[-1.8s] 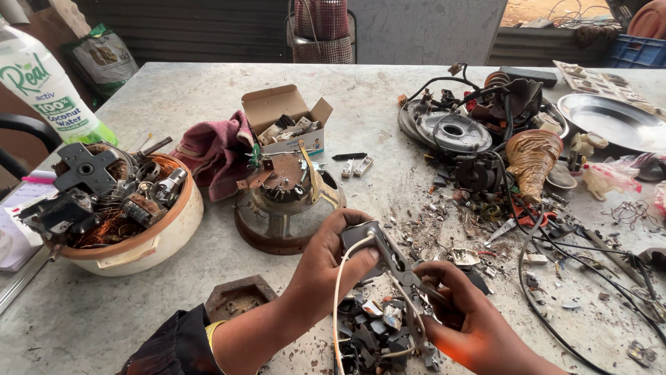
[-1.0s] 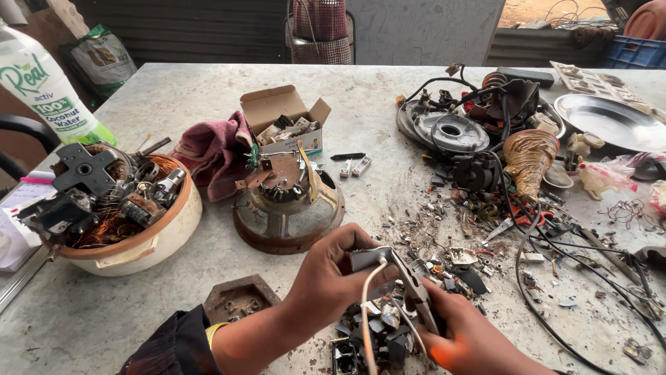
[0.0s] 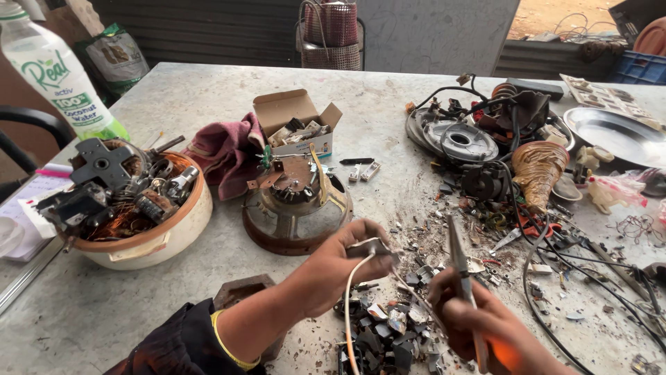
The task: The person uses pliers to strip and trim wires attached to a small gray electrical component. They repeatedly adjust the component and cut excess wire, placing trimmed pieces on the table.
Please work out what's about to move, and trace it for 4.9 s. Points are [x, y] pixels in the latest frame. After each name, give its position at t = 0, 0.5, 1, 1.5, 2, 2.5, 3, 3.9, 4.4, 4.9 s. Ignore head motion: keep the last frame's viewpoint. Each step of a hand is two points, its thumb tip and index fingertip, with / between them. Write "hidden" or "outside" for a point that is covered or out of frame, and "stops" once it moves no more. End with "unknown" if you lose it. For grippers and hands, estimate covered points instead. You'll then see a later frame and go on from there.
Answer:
long-nose metal pliers: [464, 283] [473, 257] [461, 261] [449, 253] [440, 255] [444, 253] [438, 261] [432, 269] [416, 274] [422, 273]
gray plate component with white wires: [373, 252] [389, 241] [385, 236] [378, 237] [373, 235] [376, 236] [371, 232] [370, 238] [368, 247] [367, 252]
left hand: [390, 268]/[387, 242] [377, 236]/[380, 224] [382, 244]/[380, 220] [378, 241]/[380, 230] [374, 239]/[377, 231] [375, 239]/[378, 235] [373, 236]/[374, 228] [375, 236]/[375, 232] [391, 254]/[376, 249] [392, 252]/[367, 254]
right hand: [452, 308]/[432, 290] [485, 274]/[466, 256] [456, 303]/[440, 270] [446, 293]/[452, 264] [445, 292]/[447, 263] [448, 284]/[460, 277] [451, 295]/[449, 278] [442, 306]/[434, 280] [439, 317]/[424, 289] [426, 313]/[438, 291]

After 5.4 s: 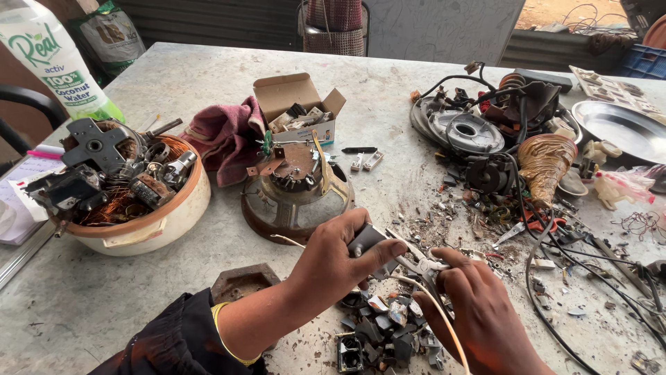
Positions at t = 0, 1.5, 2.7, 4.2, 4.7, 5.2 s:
long-nose metal pliers: [429, 271] [429, 275] [426, 280] [423, 264] [430, 286] [435, 298]
gray plate component with white wires: [373, 249] [379, 248] [385, 258] [375, 245] [381, 263] [388, 271]
left hand: [403, 249]/[363, 255] [390, 255]/[387, 235] [406, 281]/[394, 266] [403, 255]/[387, 254] [411, 280]/[395, 268] [406, 282]/[397, 271]
right hand: [416, 298]/[444, 290] [428, 309]/[416, 280] [410, 326]/[426, 299] [437, 304]/[433, 248] [415, 326]/[424, 254] [443, 349]/[422, 296]

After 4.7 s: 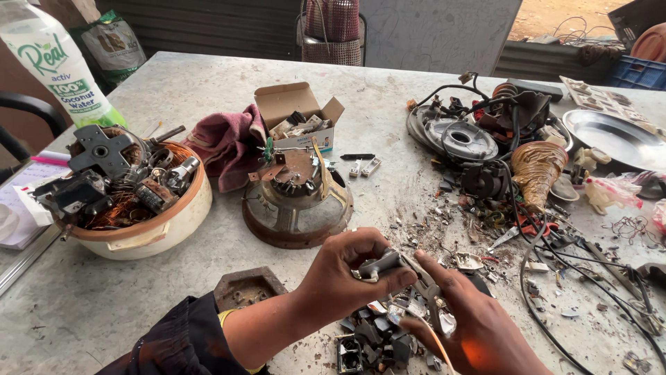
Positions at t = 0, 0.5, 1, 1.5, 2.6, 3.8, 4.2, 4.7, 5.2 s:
long-nose metal pliers: [428, 289] [441, 302] [439, 296] [434, 266] hidden [398, 260] stops
gray plate component with white wires: [380, 265] [386, 273] [386, 265] [383, 252] [414, 285] [496, 227] [490, 228] [466, 241] [448, 266]
flat whitish square block: hidden hidden hidden hidden [398, 281] [246, 185] [134, 139] [163, 164] [160, 165]
left hand: [409, 280]/[394, 269] [404, 283]/[395, 273] [392, 271]/[393, 261] [388, 266]/[388, 242] [395, 256]/[399, 257] [255, 170]/[256, 155] [145, 139]/[140, 127] [174, 168]/[153, 159] [320, 219]/[310, 171]
right hand: [412, 327]/[421, 257] [441, 350]/[420, 299] [444, 357]/[415, 320] [446, 278]/[445, 257] [424, 291]/[426, 280] [513, 227]/[518, 219] [503, 227]/[509, 209] [481, 247]/[479, 236] [457, 294]/[470, 293]

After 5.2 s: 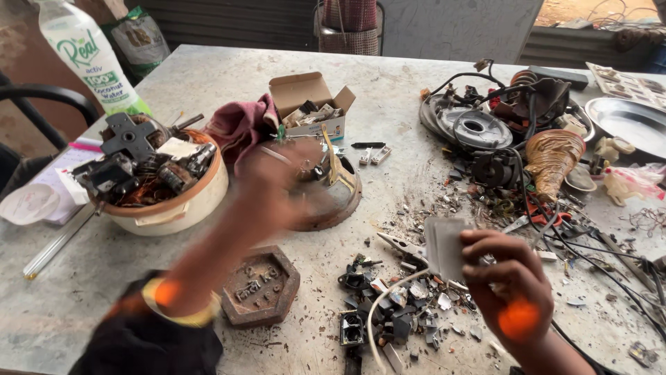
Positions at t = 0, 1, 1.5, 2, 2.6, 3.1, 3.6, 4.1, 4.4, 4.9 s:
gray plate component with white wires: [447, 248] [418, 258] [420, 262] [410, 261] [418, 280] [423, 278] [417, 274] [426, 275] [427, 273] [408, 265]
left hand: [325, 201]/[317, 155] [400, 274]/[407, 255] [418, 291]/[430, 266] [407, 283]/[416, 282] [408, 266]/[429, 279] [406, 264]/[424, 282] [404, 279]/[423, 254] [399, 280]/[428, 251] [395, 281]/[423, 255] [389, 260]/[404, 221]
right hand: [455, 275]/[468, 273] [433, 276]/[440, 236] [428, 292]/[434, 271] [420, 292]/[422, 244] [424, 301]/[434, 254] [433, 308]/[438, 252] [430, 298]/[444, 261] [465, 274]/[469, 255] [458, 273]/[462, 255] [477, 247]/[469, 233]

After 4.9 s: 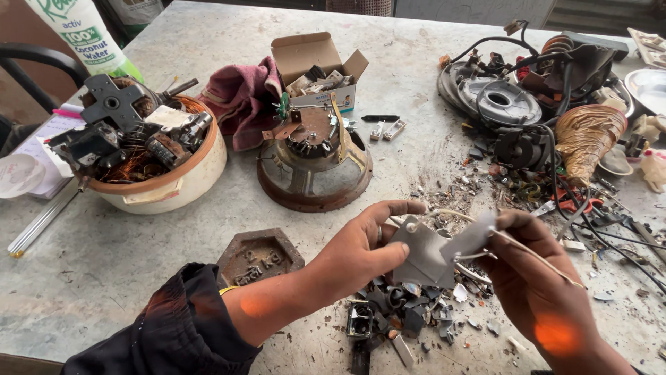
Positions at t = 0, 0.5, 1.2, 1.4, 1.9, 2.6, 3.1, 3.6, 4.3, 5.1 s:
gray plate component with white wires: [425, 255] [401, 235] [358, 192] [371, 210] [386, 233] [404, 253] [409, 238] [413, 235] [403, 235] [408, 237]
single shiny metal plate with wire: [470, 237] [485, 227] [503, 213] [527, 193] [606, 181] [338, 120] [322, 98] [325, 127] [342, 149] [320, 134]
left hand: [404, 250]/[422, 207] [407, 235]/[414, 221] [373, 200]/[382, 169] [392, 230]/[407, 208] [397, 254]/[421, 231] [408, 273]/[437, 255] [412, 255]/[433, 240] [418, 248]/[437, 229] [410, 245]/[432, 228] [416, 244]/[434, 222]
right hand: [504, 238]/[495, 221] [488, 248]/[465, 243] [522, 223]/[516, 212] [538, 206]/[533, 195] [613, 194]/[625, 177] [374, 132]/[363, 125] [344, 100]/[337, 98] [335, 136]/[327, 125] [369, 161]/[366, 155] [348, 132]/[342, 123]

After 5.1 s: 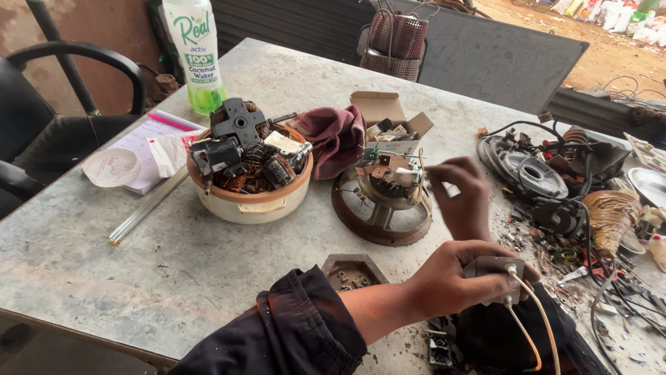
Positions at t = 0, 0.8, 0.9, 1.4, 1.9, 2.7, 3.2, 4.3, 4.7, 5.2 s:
gray plate component with white wires: [495, 278] [470, 258] [477, 261] [478, 268] [488, 275] [504, 289] [475, 270] [443, 262] [451, 270] [457, 273]
white sleeved wire: hidden [526, 261] [554, 283] [585, 317] [521, 260] [541, 266] [544, 269] [542, 276] [535, 271] [505, 296]
left hand: [508, 285]/[519, 269] [488, 262]/[487, 243] [485, 265]/[489, 247] [505, 272]/[506, 253] [494, 276]/[495, 268] [502, 292]/[501, 283] [495, 286]/[491, 261] [447, 250]/[463, 256] [459, 258]/[478, 266] [474, 280]/[475, 272]
right hand: [429, 181]/[426, 172] [505, 275]/[497, 253] [515, 273]/[505, 257] [511, 277]/[505, 272] [516, 280]/[498, 264] [562, 261]/[547, 261] [523, 282]/[516, 269] [595, 256]/[573, 260] [542, 275]/[522, 275] [502, 303]/[501, 298]

